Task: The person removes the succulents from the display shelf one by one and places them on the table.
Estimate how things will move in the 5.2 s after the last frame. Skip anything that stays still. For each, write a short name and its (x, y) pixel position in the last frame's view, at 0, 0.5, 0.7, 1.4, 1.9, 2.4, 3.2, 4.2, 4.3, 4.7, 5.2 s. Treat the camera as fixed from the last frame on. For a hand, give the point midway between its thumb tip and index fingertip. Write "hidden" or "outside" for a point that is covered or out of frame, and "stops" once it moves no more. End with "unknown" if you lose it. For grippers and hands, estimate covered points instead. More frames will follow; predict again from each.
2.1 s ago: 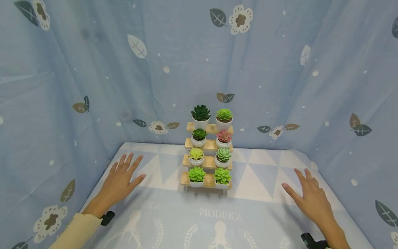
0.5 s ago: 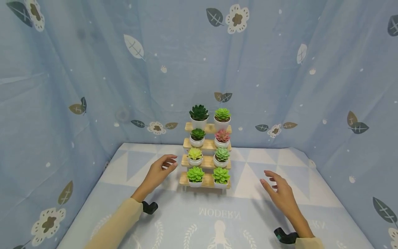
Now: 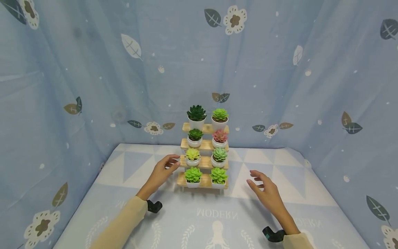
bright green succulent in square white pot: (218, 178) (218, 178) (218, 178) (218, 178) (218, 177) (223, 179) (239, 174) (250, 167) (251, 167) (251, 166) (249, 161)
right hand: (247, 176) (235, 176) (230, 176) (220, 177) (219, 178) (222, 179) (239, 175) (251, 169) (251, 168) (251, 166) (251, 161)

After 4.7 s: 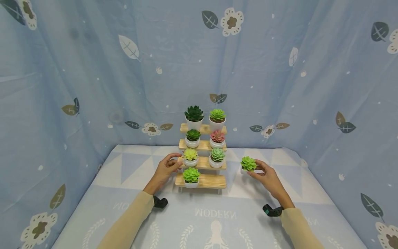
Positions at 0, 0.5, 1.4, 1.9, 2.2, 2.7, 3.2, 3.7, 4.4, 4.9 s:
right hand: (249, 166) (248, 161) (246, 158) (247, 157) (247, 156) (247, 151) (237, 153) (222, 166) (221, 163) (218, 168)

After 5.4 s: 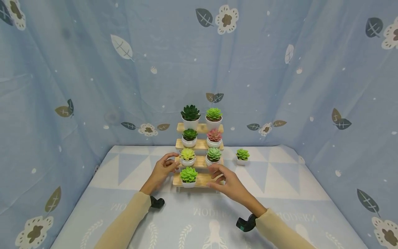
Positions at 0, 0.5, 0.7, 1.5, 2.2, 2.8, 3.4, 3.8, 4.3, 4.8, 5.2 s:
bright green succulent in square white pot: (188, 177) (188, 177) (188, 177) (189, 177) (188, 178) (189, 180) (197, 180) (206, 179) (218, 176) (228, 173) (235, 170)
right hand: (206, 176) (198, 177) (196, 177) (190, 178) (189, 177) (189, 178) (197, 179) (206, 178) (218, 176) (227, 173) (234, 170)

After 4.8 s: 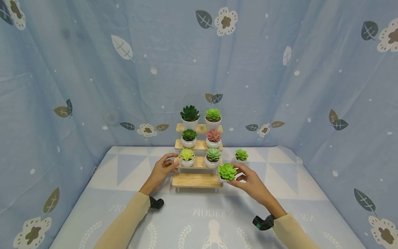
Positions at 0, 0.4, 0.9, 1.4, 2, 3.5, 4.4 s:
bright green succulent in square white pot: (227, 173) (235, 170) (242, 168) (248, 166) (255, 163) (259, 158) (258, 156)
right hand: (226, 173) (233, 170) (241, 168) (249, 166) (256, 163) (260, 158) (261, 154)

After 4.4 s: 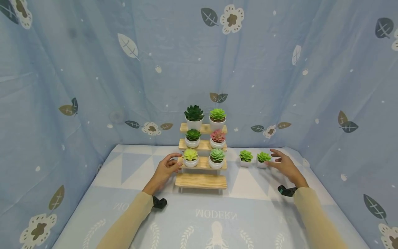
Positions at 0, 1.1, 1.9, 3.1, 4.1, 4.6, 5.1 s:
right hand: (266, 155) (254, 146) (238, 152) (220, 159) stops

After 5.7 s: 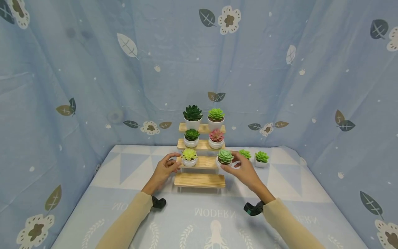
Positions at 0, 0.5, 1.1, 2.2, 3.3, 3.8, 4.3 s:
pale green succulent in round white pot: (225, 159) (231, 160) (238, 162) (247, 165) (248, 169) stops
right hand: (222, 159) (229, 160) (237, 162) (246, 165) (246, 169) (246, 170) (247, 167)

